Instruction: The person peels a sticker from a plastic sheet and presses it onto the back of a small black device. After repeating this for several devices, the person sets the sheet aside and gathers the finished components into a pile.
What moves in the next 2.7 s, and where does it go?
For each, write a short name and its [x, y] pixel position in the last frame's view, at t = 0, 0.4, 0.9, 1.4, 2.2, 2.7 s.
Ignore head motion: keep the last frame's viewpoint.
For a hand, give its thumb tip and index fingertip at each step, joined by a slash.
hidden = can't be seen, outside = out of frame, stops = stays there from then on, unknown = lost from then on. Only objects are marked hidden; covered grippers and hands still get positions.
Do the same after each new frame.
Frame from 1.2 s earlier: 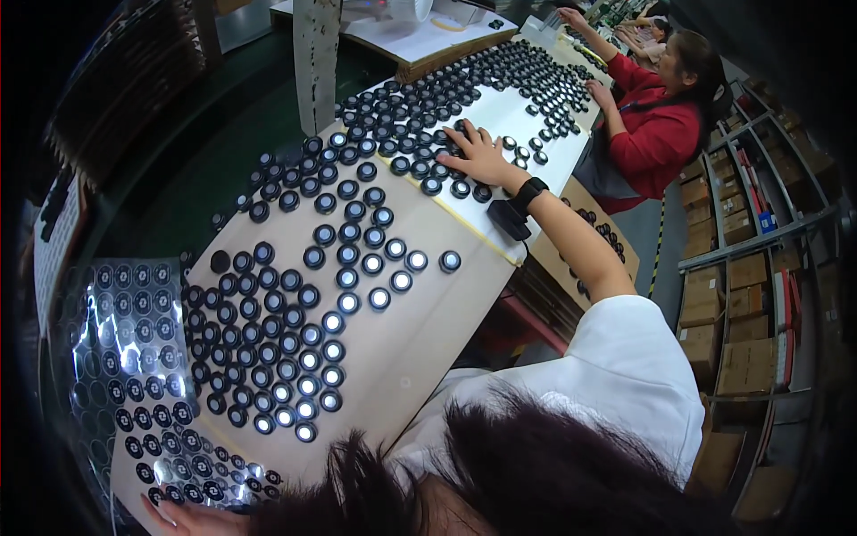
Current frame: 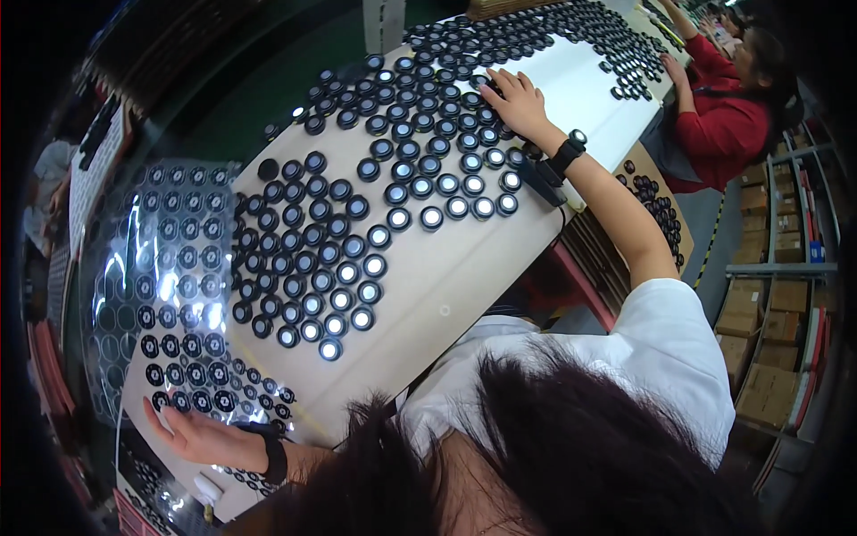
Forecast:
clear plastic sheet of round black stickers: [171, 288] [158, 319] [136, 350] [127, 355] [218, 369] [236, 371]
bunch of small round black devices: [462, 134] [416, 172] [355, 209] [319, 252] [266, 327] [266, 327]
left hand: [161, 413]/[146, 400] [158, 430]/[145, 419] [148, 451]/[137, 444] [143, 453]/[132, 447] [171, 435]/[159, 413] [216, 454]/[195, 436]
right hand: [480, 97]/[487, 74] [423, 121]/[438, 88] [420, 281]/[387, 226] unknown

